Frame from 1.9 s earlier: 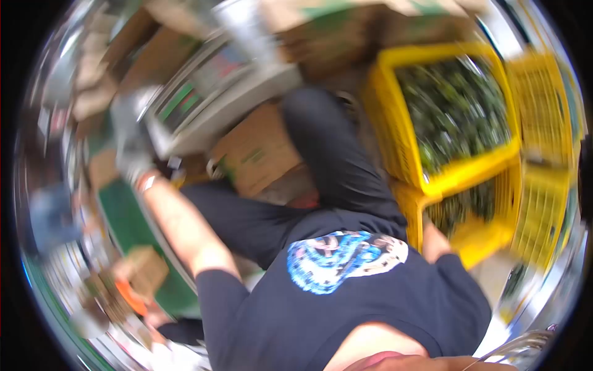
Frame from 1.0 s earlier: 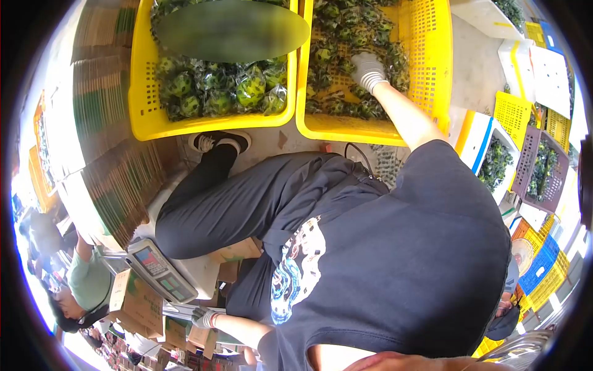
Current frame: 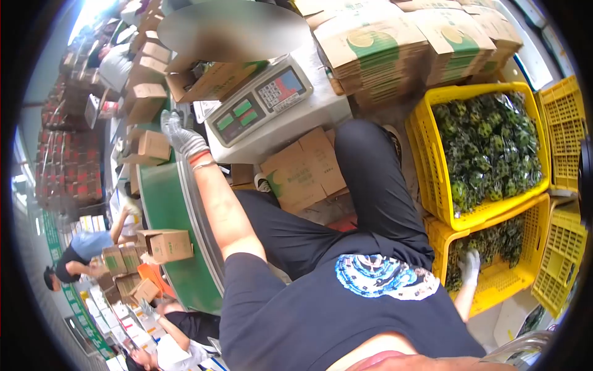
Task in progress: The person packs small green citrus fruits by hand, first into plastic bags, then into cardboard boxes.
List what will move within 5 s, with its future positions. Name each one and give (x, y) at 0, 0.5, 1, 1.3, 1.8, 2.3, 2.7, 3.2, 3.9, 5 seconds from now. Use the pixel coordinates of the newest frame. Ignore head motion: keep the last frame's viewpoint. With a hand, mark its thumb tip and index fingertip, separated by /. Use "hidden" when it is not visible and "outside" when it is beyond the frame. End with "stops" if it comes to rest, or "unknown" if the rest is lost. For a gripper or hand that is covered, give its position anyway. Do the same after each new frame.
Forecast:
bagged green citrus: hidden hidden (490, 253) (501, 136) (203, 53) hidden hidden hidden hidden hidden
bagged green citrus: hidden hidden hidden hidden hidden hidden hidden hidden (159, 76) (167, 119)
left hand: (169, 116)/(166, 113) (204, 118)/(192, 119) (189, 109)/(188, 113) (180, 107)/(171, 101) (182, 102)/(163, 97) (155, 135)/(146, 130) (167, 107)/(158, 100) (181, 89)/(172, 80) (159, 88)/(164, 76) (165, 129)/(162, 111)
right hand: (462, 256)/(466, 248) (457, 236)/(459, 235) (492, 254)/(491, 246) (502, 153)/(510, 127) (203, 51)/(189, 49) (180, 84)/(173, 80) (202, 60)/(201, 52) (198, 75)/(202, 67) (149, 102)/(153, 89) (449, 121)/(463, 116)

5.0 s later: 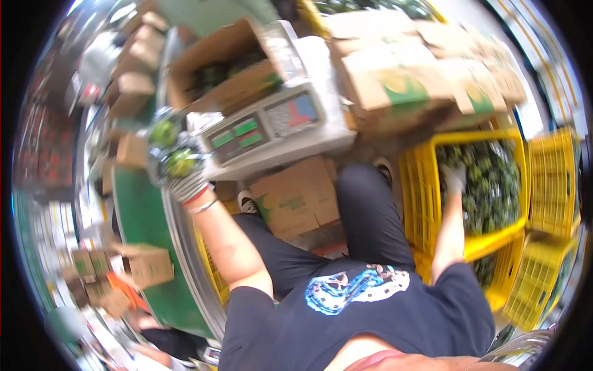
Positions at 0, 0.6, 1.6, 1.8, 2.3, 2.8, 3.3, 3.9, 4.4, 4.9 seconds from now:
cardboard box with green print: (225, 70) (225, 70) (225, 70) (225, 70) (225, 70) (230, 63) (211, 80) (130, 208) stops
bagged green citrus: (165, 133) (168, 116) (295, 199) stops
bagged green citrus: (181, 163) (186, 141) (312, 239) hidden hidden hidden hidden hidden (322, 234) (312, 251)
bagged green citrus: (451, 163) (206, 74) hidden hidden hidden hidden hidden hidden hidden hidden
left hand: (162, 146)/(159, 120) (151, 138)/(157, 119) (153, 150)/(155, 137) (163, 134)/(162, 123) (176, 92)/(169, 82) (192, 75)/(195, 71) (151, 116)/(154, 108) (133, 223)/(112, 233) (207, 214)/(198, 207) (289, 219)/(262, 215)
right hand: (444, 164)/(456, 160) (224, 65)/(234, 39) (297, 207)/(288, 194) (296, 208)/(292, 185) (217, 72)/(216, 71) (262, 74)/(245, 51) (243, 101)/(226, 48) (161, 221)/(150, 200) (331, 246)/(329, 238) (317, 254)/(315, 242)

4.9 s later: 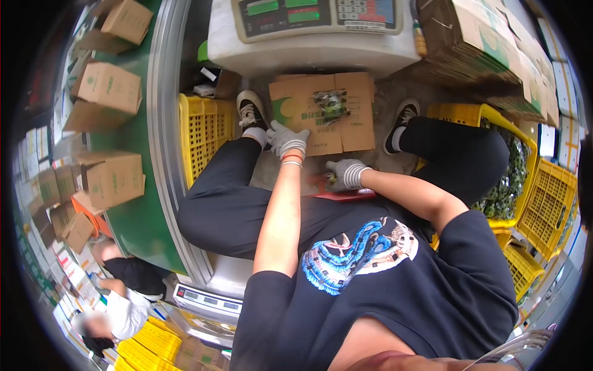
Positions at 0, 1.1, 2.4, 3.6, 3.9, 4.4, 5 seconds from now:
cardboard box with green print: (322, 113) (316, 111) (337, 117) (320, 121) (322, 105) (323, 107) (376, 114)
bagged green citrus: (331, 105) (483, 239) hidden hidden hidden hidden hidden
bagged green citrus: (329, 178) (481, 245) hidden hidden hidden hidden hidden
left hand: (307, 133)/(273, 123) (280, 109)/(260, 117) (300, 130)/(297, 116) (291, 98)/(259, 91) (302, 103)/(278, 86) (344, 117)/(337, 80) (379, 125)/(372, 66)
right hand: (332, 184)/(331, 169) (471, 245)/(488, 236) (395, 112)/(406, 94) (347, 103)/(350, 75) (352, 109)/(368, 80) (360, 103)/(377, 76) (429, 249)/(425, 245)

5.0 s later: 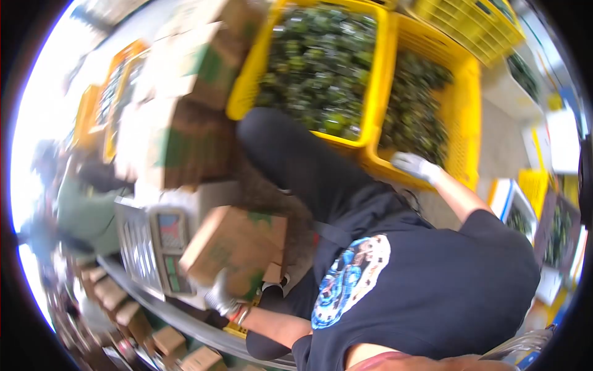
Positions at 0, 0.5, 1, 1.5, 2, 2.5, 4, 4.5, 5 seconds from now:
cardboard box with green print: (227, 250) (244, 113) (285, 46) (317, 82) (325, 95) (301, 88) (288, 95) (142, 167) (121, 266)
handful of bagged green citrus: hidden (413, 120) (391, 140) (413, 114) (320, 80) (302, 91) (271, 83) hidden hidden
handful of bagged green citrus: hidden hidden hidden hidden hidden (398, 129) (297, 102) (120, 174) (115, 265)
left hand: (220, 271)/(189, 269) (210, 160)/(220, 136) (250, 74)/(261, 61) (280, 97)/(294, 90) (282, 106)/(293, 92) (276, 104)/(286, 93) (253, 129)/(264, 103) (142, 253)/(127, 227) (123, 303)/(117, 304)
right hand: (393, 168)/(392, 166) (407, 140)/(410, 122) (394, 143)/(392, 128) (408, 122)/(408, 108) (365, 64)/(353, 27) (388, 138)/(400, 119) (327, 58)/(306, 30) (207, 210)/(183, 187) (140, 231)/(114, 224)

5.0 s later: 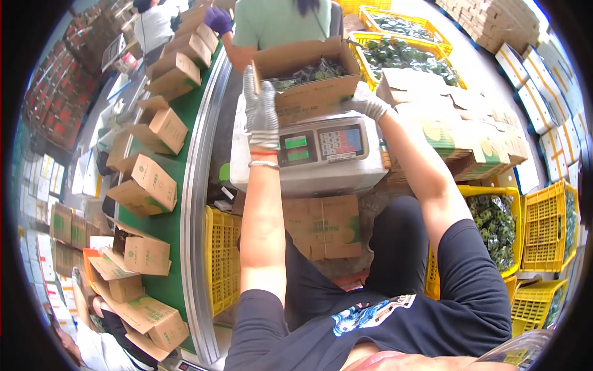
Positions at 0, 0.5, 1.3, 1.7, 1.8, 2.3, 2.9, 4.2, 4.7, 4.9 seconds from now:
bagged green citrus: hidden hidden hidden (446, 238) (452, 241) (465, 224) (313, 63) (320, 69) stops
bagged green citrus: hidden hidden hidden hidden hidden (322, 66) (278, 62) (328, 223) (329, 222) (333, 224)
left hand: (271, 84)/(255, 68) (246, 92)/(240, 80) (271, 97)/(262, 77) (305, 69)/(301, 63) (302, 68)/(301, 66) (307, 54)/(306, 54) (258, 72)/(259, 75) (261, 86)/(252, 77) (268, 88)/(260, 78) (293, 84)/(287, 72)
right hand: (343, 108)/(343, 70) (367, 116)/(379, 87) (468, 243)/(472, 237) (440, 250)/(446, 236) (447, 245)/(453, 237) (468, 223)/(465, 214) (326, 61)/(324, 54) (327, 229)/(328, 212) (336, 197)/(334, 177) (327, 238)/(325, 223)

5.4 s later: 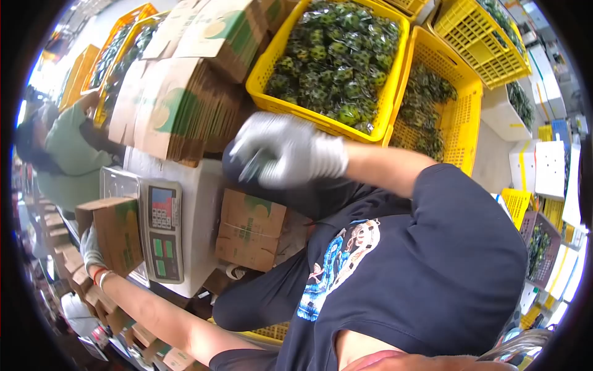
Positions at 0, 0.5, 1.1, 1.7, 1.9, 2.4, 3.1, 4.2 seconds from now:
bagged green citrus: hidden (77, 282) (136, 294) (137, 275) (135, 278) (189, 147) hidden hidden
bagged green citrus: hidden hidden (325, 83) (84, 246) (88, 248) (88, 248) (88, 248) (94, 243)
left hand: (92, 225)/(94, 226) (80, 270)/(74, 272) (130, 275)/(129, 284) (119, 274)/(120, 273) (118, 276)/(119, 275) (128, 321)/(120, 311) (118, 317)/(112, 312) (103, 275)/(108, 266)
right hand: (259, 166)/(249, 158) (334, 93)/(320, 82) (333, 90)/(320, 72) (86, 241)/(77, 238) (86, 238)/(74, 233) (201, 164)/(181, 135) (419, 91)/(427, 79) (110, 230)/(90, 227)

